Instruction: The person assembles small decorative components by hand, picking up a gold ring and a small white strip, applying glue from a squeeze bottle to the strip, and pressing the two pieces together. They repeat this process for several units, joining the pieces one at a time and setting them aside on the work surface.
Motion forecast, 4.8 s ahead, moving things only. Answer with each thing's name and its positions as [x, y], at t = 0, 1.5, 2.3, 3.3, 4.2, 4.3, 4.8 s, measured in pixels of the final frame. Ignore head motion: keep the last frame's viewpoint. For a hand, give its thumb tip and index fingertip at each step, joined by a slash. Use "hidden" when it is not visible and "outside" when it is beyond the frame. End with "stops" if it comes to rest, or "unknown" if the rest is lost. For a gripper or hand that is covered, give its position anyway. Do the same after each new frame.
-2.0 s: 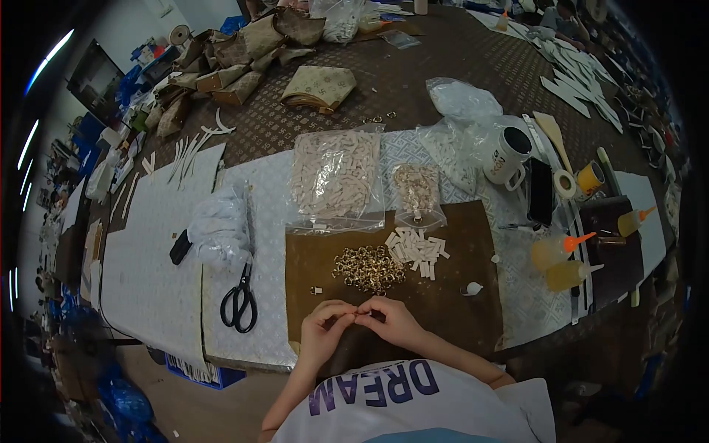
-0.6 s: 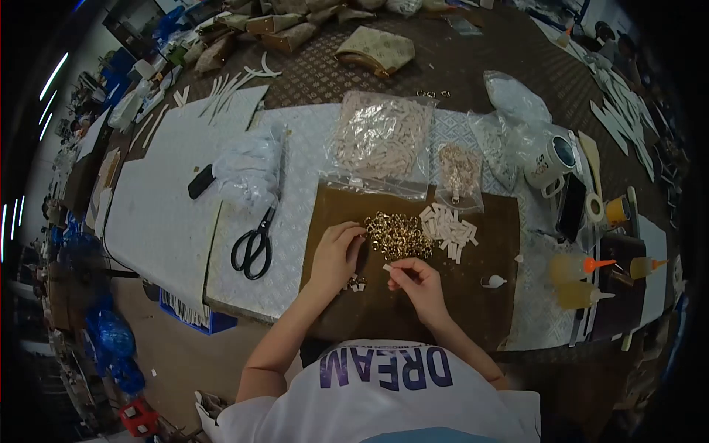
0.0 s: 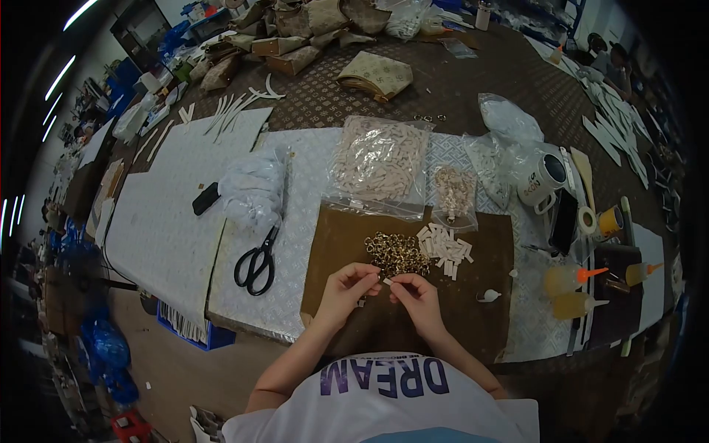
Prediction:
small white glue squeeze bottle: [491, 295] [491, 295] [491, 295] [421, 319] [414, 321] [414, 320] [434, 311]
small white strip: [388, 281] [382, 296] [380, 301] [390, 309] [388, 315] [388, 314] [388, 309]
small gold ring: [380, 276] [380, 294] [379, 298] [390, 305] stops
left hand: [372, 277]/[376, 271] [375, 296]/[378, 289] [372, 304]/[372, 294] [382, 308]/[384, 299] [382, 313]/[385, 306] [381, 313]/[385, 305] [378, 308]/[382, 301]
right hand: [395, 287]/[393, 283] [386, 299]/[387, 295] [396, 302]/[398, 297] [416, 329]/[423, 307] [411, 332]/[414, 311] [411, 330]/[414, 310] [432, 319]/[434, 301]

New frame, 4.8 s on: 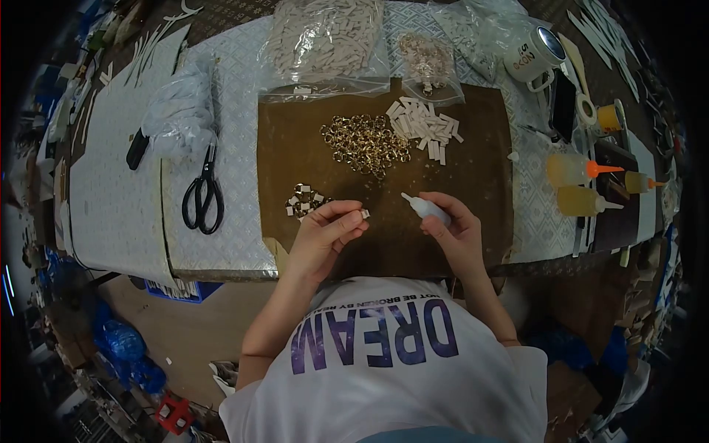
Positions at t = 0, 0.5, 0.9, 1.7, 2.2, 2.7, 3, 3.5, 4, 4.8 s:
small white glue squeeze bottle: [427, 209] [450, 192] [506, 178] [498, 179] stops
small white strip: [366, 214] [368, 217] [371, 215] hidden hidden [366, 214] [339, 221] [346, 228] [328, 208] hidden
small gold ring: [362, 210] [364, 214] hidden hidden hidden hidden hidden [345, 226] [328, 201] hidden
small white strip: hidden hidden hidden hidden hidden [405, 192] [366, 211] [370, 202] [374, 193] [377, 192]
left hand: [353, 215]/[356, 205] [358, 218]/[359, 208] [367, 213]/[352, 212] [377, 218]/[358, 220] [386, 226]/[366, 227] [359, 216]/[333, 226] [336, 220]/[324, 226] [340, 233]/[339, 225] [314, 178]/[314, 168] [358, 191]/[366, 181]
right hand: [427, 221]/[425, 196] [450, 204]/[452, 179] [494, 181]/[505, 169] [440, 172]/[454, 162] [437, 172]/[452, 163] [414, 197]/[410, 189] [377, 212]/[370, 202] [357, 231]/[354, 224] [383, 194]/[378, 186] [390, 193]/[386, 188]

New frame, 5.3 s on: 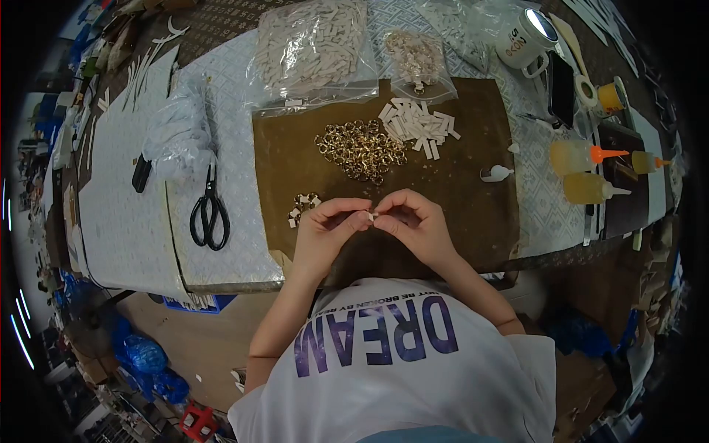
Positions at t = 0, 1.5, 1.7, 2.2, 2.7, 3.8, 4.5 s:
small white glue squeeze bottle: [498, 173] [424, 222] [413, 228] [410, 226] [423, 211] [410, 222] [409, 223]
right hand: [381, 219]/[382, 210] [417, 235]/[427, 206] [407, 239]/[412, 214] [406, 238]/[408, 214] [421, 225]/[420, 198] [408, 232]/[411, 209] [407, 233]/[410, 207]

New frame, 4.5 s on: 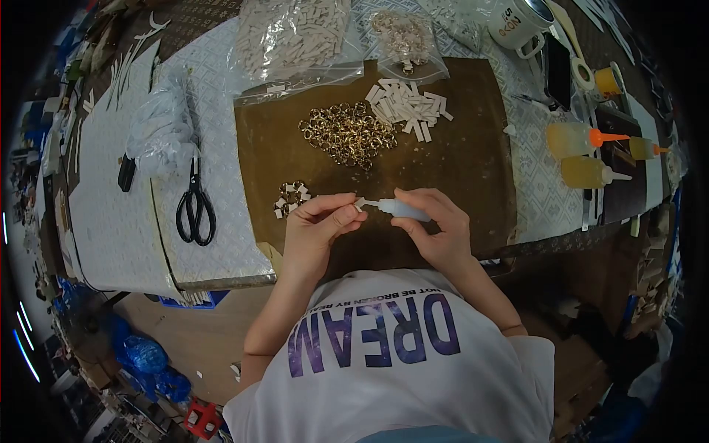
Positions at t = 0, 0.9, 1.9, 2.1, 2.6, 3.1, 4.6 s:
small white glue squeeze bottle: [401, 209] [450, 167] [399, 205] [398, 205] [397, 206] [401, 202] [473, 163]
right hand: [399, 221]/[401, 193] [450, 181]/[445, 153] [396, 217]/[396, 191] [396, 219]/[395, 191] [394, 219]/[395, 191] [398, 216]/[402, 186] [462, 168]/[469, 150]

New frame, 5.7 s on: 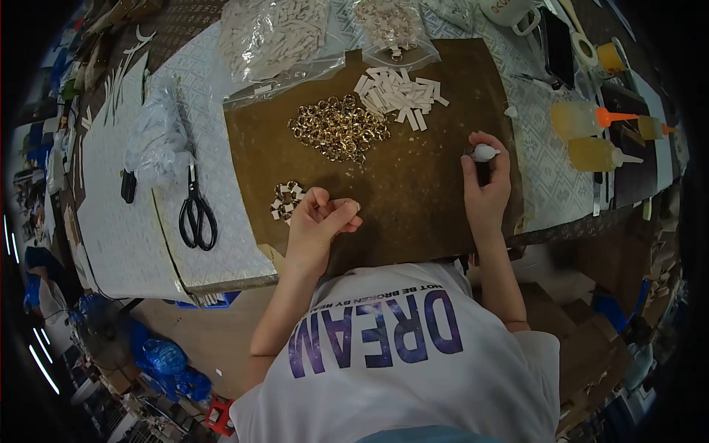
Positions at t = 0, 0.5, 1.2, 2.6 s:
small white strip: [420, 120] [420, 119] [402, 118] hidden
left hand: [348, 205]/[326, 204] [355, 213]/[328, 215] [353, 219]/[325, 221] [352, 206]/[330, 217]
right hand: [466, 159]/[480, 135] [425, 139]/[430, 128] [401, 132]/[407, 129] [481, 73]/[482, 66]

